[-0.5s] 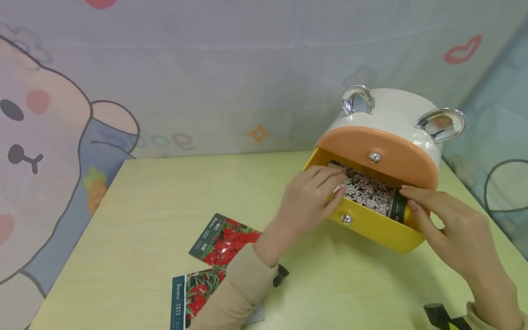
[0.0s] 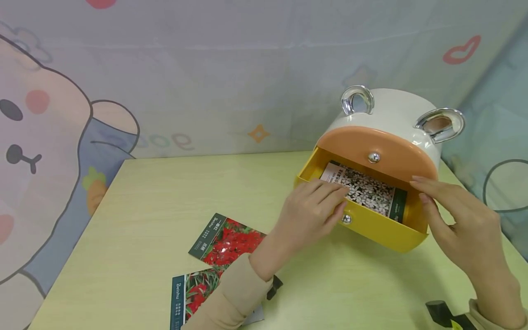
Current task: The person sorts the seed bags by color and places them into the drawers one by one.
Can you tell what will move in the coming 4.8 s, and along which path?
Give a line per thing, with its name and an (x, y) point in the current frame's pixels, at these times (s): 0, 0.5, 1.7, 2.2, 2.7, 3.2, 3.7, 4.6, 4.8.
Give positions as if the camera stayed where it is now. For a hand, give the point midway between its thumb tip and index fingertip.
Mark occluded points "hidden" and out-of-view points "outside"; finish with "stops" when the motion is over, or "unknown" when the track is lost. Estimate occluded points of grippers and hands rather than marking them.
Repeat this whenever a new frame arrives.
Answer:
yellow drawer: (357, 209) (357, 209) (357, 209) (357, 209) (357, 211) (358, 207) (359, 202) (362, 195) (363, 193)
left hand: (340, 194) (338, 206) (341, 215) (340, 217) (340, 217) (340, 212) (344, 206) (347, 199) (347, 198)
right hand: (405, 188) (415, 178) (415, 158) stops

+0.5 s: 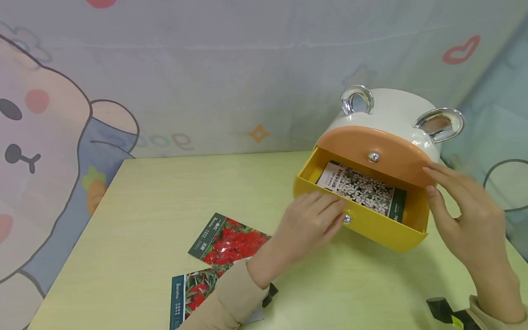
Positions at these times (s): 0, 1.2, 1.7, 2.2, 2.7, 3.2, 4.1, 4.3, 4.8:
yellow drawer: (357, 209) (357, 209) (357, 209) (357, 211) (358, 206) (359, 201) (361, 194) (362, 193) (363, 190)
left hand: (338, 206) (340, 215) (340, 216) (340, 217) (340, 212) (343, 206) (346, 199) (347, 197) (349, 194)
right hand: (414, 178) (415, 158) stops

